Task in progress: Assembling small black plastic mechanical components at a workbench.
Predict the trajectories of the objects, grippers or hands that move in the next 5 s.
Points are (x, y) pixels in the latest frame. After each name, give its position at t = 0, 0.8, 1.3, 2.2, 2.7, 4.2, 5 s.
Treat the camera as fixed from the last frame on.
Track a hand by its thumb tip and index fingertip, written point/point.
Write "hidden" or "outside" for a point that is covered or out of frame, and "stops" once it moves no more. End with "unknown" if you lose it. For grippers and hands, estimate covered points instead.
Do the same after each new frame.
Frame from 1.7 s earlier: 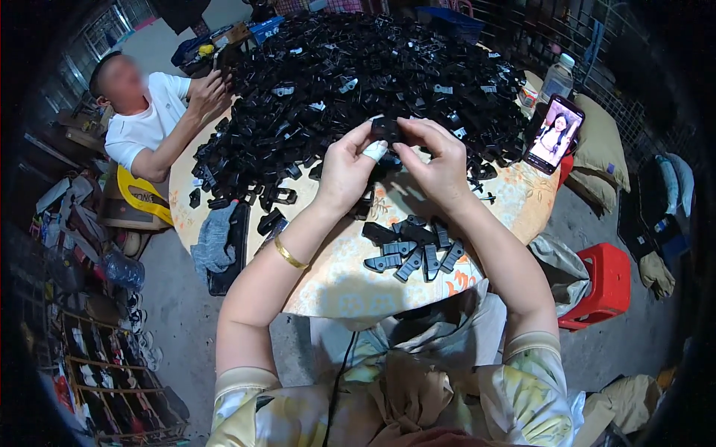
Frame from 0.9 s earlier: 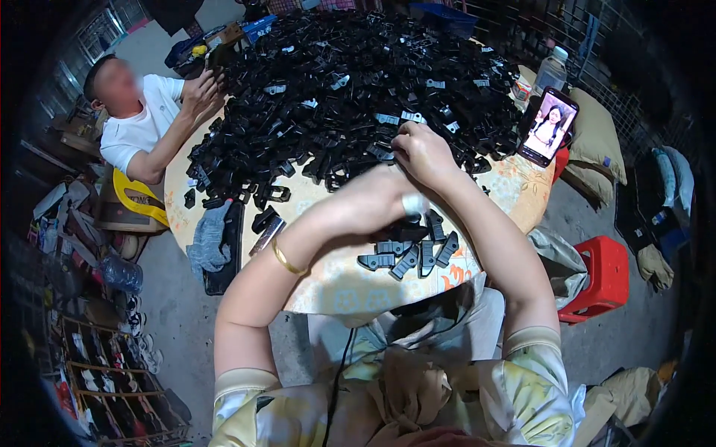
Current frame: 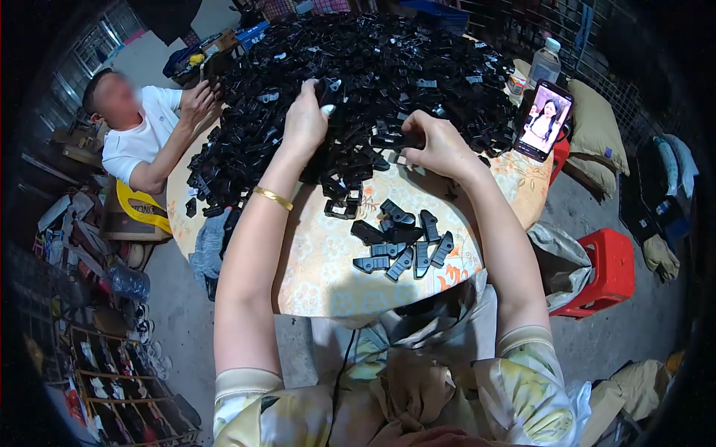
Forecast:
black plastic clip: (412, 140) (382, 133) (373, 129) (376, 129) (338, 118) (344, 216) (344, 216)
black plastic clip: hidden hidden hidden hidden hidden (375, 164) (367, 149)
left hand: (328, 104)/(320, 89) (375, 145)/(376, 130) (380, 145)/(369, 125) (378, 139)/(374, 119) (354, 130)/(353, 112) (345, 139)/(340, 122) (374, 160)/(371, 140)
right hand: (411, 151)/(411, 129) (385, 145)/(388, 124) (387, 136)/(382, 117) (388, 143)/(385, 120) (400, 125)/(398, 112) (384, 174)/(380, 156) (383, 148)/(378, 139)

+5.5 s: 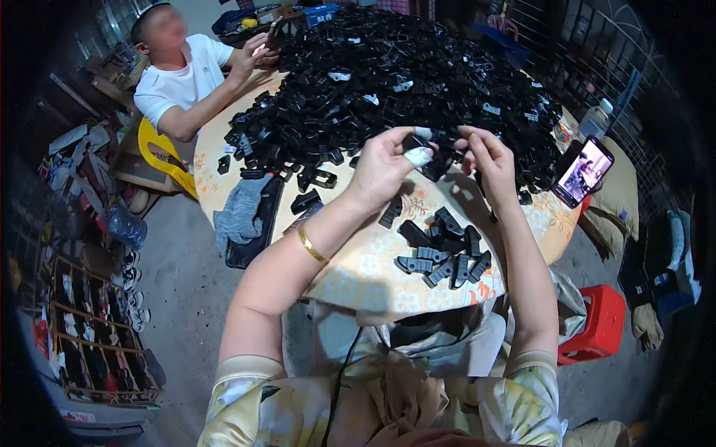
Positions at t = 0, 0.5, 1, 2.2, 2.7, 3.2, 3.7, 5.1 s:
black plastic clip: (421, 143) (443, 216) hidden hidden hidden hidden hidden hidden
black plastic clip: hidden hidden (449, 146) (440, 151) (429, 151) (422, 186) (414, 220) (414, 220)
black plastic clip: hidden hidden hidden hidden hidden hidden (435, 172) (446, 154)
left hand: (429, 153)/(432, 136) (432, 219)/(452, 204) (432, 217)/(443, 205) (439, 163)/(431, 143) (440, 157)/(435, 139) (432, 226)/(458, 203) (365, 161)/(360, 151) (399, 120)/(403, 105)
right hand: (467, 138)/(456, 131) (442, 169)/(444, 162) (454, 153)/(453, 139) (452, 153)/(442, 149) (450, 157)/(441, 140) (428, 182)/(423, 166) (434, 180)/(431, 156) (445, 168)/(445, 144)

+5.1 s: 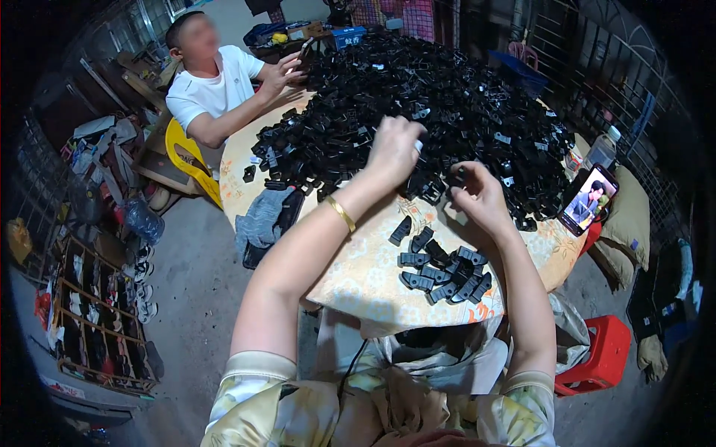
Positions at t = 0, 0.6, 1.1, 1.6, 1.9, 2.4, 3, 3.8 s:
black plastic clip: (458, 179) (455, 170) (439, 183) (446, 171) (448, 170) (439, 170) (428, 196) (415, 224)
left hand: (416, 145)/(420, 132) (440, 168)/(440, 149) (432, 162)/(434, 150) (444, 180)/(444, 160) (444, 179)/(446, 159) (453, 179)/(447, 155) (416, 190)/(418, 175) (402, 145)/(403, 139)
right hand: (456, 192)/(457, 169) (454, 184)/(460, 172) (447, 193)/(446, 170) (455, 185)/(459, 160) (458, 183)/(464, 159) (457, 184)/(459, 162) (478, 169)/(478, 161) (463, 179)/(467, 159)

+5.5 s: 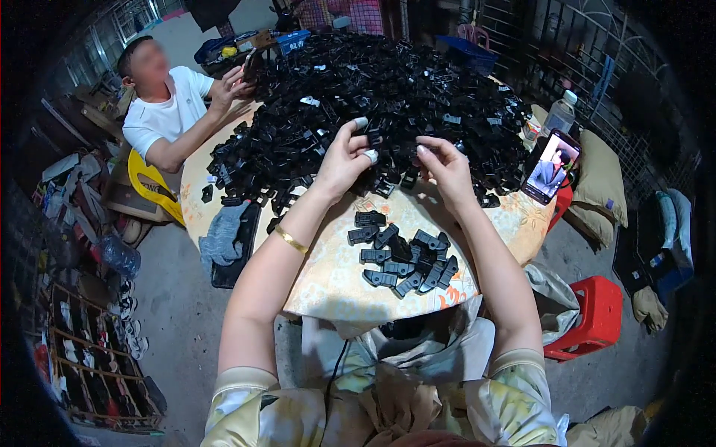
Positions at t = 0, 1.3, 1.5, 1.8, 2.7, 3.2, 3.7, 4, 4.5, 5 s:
black plastic clip: (422, 155) (399, 154) (394, 159) (389, 164) (397, 160) (392, 163) (388, 169) (390, 183) (393, 204) (395, 222)
left hand: (373, 154)/(363, 122) (384, 163)/(385, 144) (387, 165)/(388, 149) (381, 168)/(388, 156) (389, 173)/(388, 155) (394, 178)/(390, 153) (387, 162)/(383, 144) (378, 203)/(380, 189) (395, 225)/(410, 210) (295, 137)/(294, 134)
right hand: (418, 149)/(416, 142) (415, 154)/(410, 139) (405, 165)/(402, 146) (400, 173)/(398, 146) (404, 172)/(403, 151) (402, 179)/(403, 161) (405, 171)/(402, 152) (414, 165)/(414, 157) (409, 190)/(413, 183) (417, 189)/(412, 170)

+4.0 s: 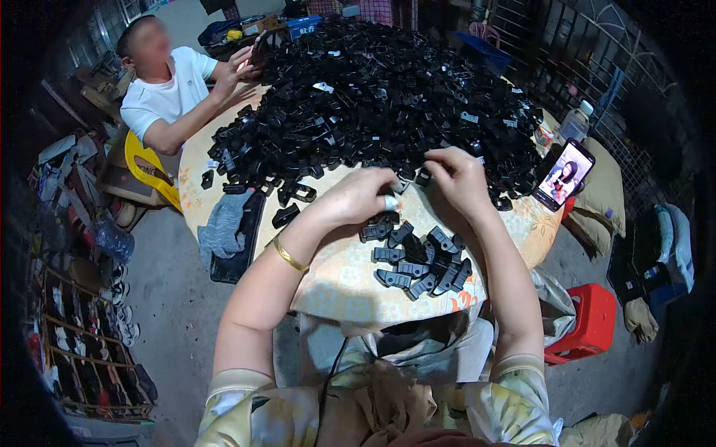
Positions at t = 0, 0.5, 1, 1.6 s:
black plastic clip: (409, 180) (409, 201) (409, 220) (409, 220)
black plastic clip frame: (423, 177) (428, 185) (426, 181) (413, 162)
left hand: (394, 199)/(395, 185) (411, 225)/(426, 209) (306, 124)/(305, 121) (403, 159)/(410, 151)
right hand: (432, 163)/(433, 154) (424, 188)/(428, 180) (432, 187)/(428, 167) (426, 171)/(426, 142)

